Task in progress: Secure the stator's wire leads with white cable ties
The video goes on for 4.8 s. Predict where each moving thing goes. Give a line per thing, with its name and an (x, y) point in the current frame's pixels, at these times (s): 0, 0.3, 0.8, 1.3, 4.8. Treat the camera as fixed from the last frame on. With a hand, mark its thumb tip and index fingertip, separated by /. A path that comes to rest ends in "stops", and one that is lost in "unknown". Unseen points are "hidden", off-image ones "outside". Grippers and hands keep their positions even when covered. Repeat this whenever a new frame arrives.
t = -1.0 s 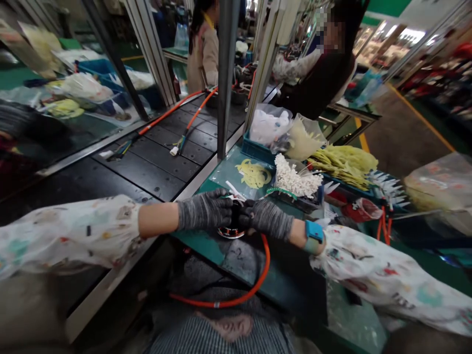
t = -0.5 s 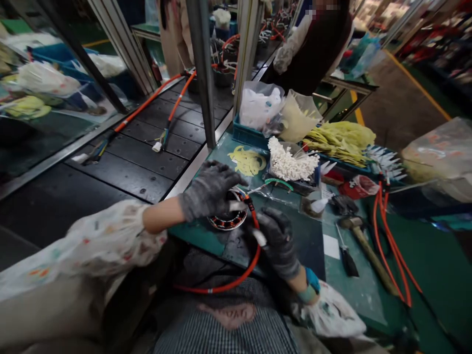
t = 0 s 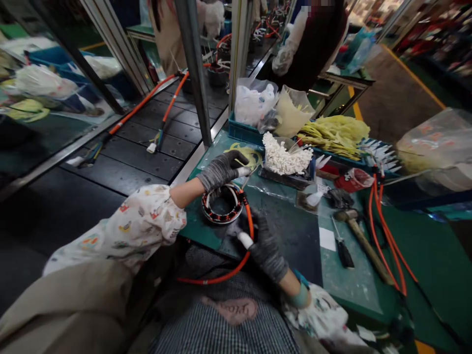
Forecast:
left hand: (248, 172)/(245, 167) (240, 197)/(249, 186) (246, 190)/(247, 185) (246, 188)/(248, 185) (224, 222)/(231, 216)
right hand: (244, 228)/(248, 213) (272, 213)/(264, 204) (265, 226)/(272, 212) unknown

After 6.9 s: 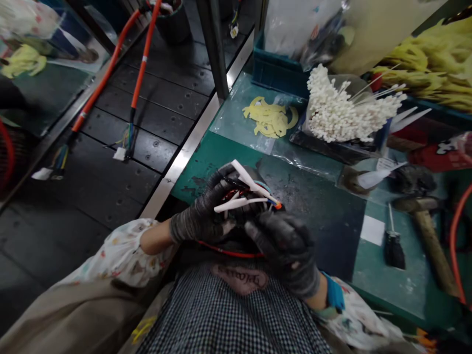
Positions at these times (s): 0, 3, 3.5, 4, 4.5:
stator with orange cable: (242, 205) (250, 169) (255, 169) (256, 170) (253, 165)
left hand: (237, 217)/(245, 176) (244, 187)/(249, 182) (257, 190)/(252, 186) (257, 192)/(254, 185) (260, 190)/(266, 185)

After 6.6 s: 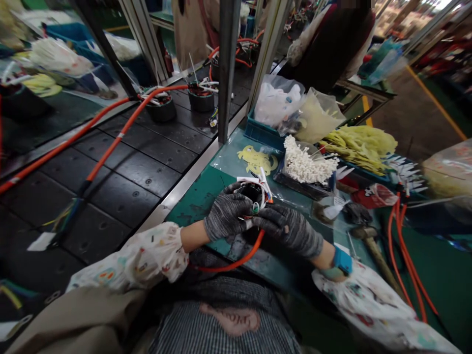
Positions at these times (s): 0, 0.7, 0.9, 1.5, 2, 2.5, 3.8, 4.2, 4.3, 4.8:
white cable tie: hidden hidden hidden hidden (268, 191) (270, 190) (272, 190) (273, 188) (279, 189) (278, 187)
white cable tie: hidden hidden hidden hidden hidden hidden (254, 234) (251, 226) (250, 223) (254, 221)
left hand: (255, 219)/(252, 215) (242, 218)/(250, 214) (232, 209)/(248, 212) (234, 221)/(239, 216) (248, 218)/(242, 217) (252, 219)/(242, 217) (249, 223)/(245, 215) (248, 221)/(249, 216) stops
right hand: (258, 222)/(248, 221) (280, 189)/(281, 180) (264, 207)/(267, 193) (259, 193)/(257, 183) (281, 174)/(281, 167) (291, 152)/(291, 152) (261, 253)/(254, 246) (247, 201)/(246, 204) (252, 195)/(246, 202) (252, 207)/(250, 204)

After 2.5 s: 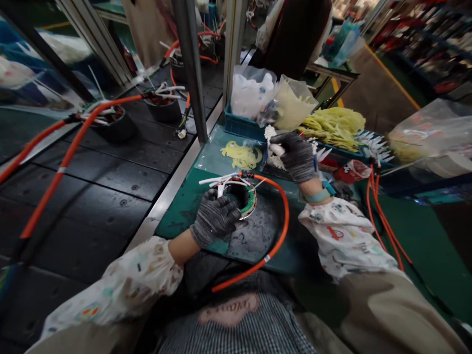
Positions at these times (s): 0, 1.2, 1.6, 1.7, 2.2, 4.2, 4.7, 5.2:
stator with orange cable: (239, 200) (240, 198) (238, 201) (237, 202) (238, 201) (236, 197) (251, 221) (259, 218)
white cable tie: (259, 184) (261, 183) (262, 181) (267, 181) (266, 180) hidden (285, 243) (290, 229)
white cable tie: hidden (250, 229) (246, 222) (245, 220) (248, 217) hidden (264, 261) (270, 255)
small white glue bottle: (319, 192) (319, 192) (319, 192) (319, 192) (319, 192) (281, 217) (271, 245) (284, 239)
left hand: (246, 215)/(236, 215) (243, 219)/(239, 212) (243, 218)/(243, 213) (242, 218)/(244, 213) (242, 217)/(243, 214) (234, 187)/(231, 181) (243, 227)/(243, 203) (254, 220)/(259, 198)
right hand: (274, 143)/(273, 143) (260, 247)/(252, 242) (238, 198)/(238, 202) (242, 193)/(237, 200) (244, 204)/(242, 202) (279, 222)/(279, 215) (265, 246)/(259, 238) (274, 240)/(273, 229)

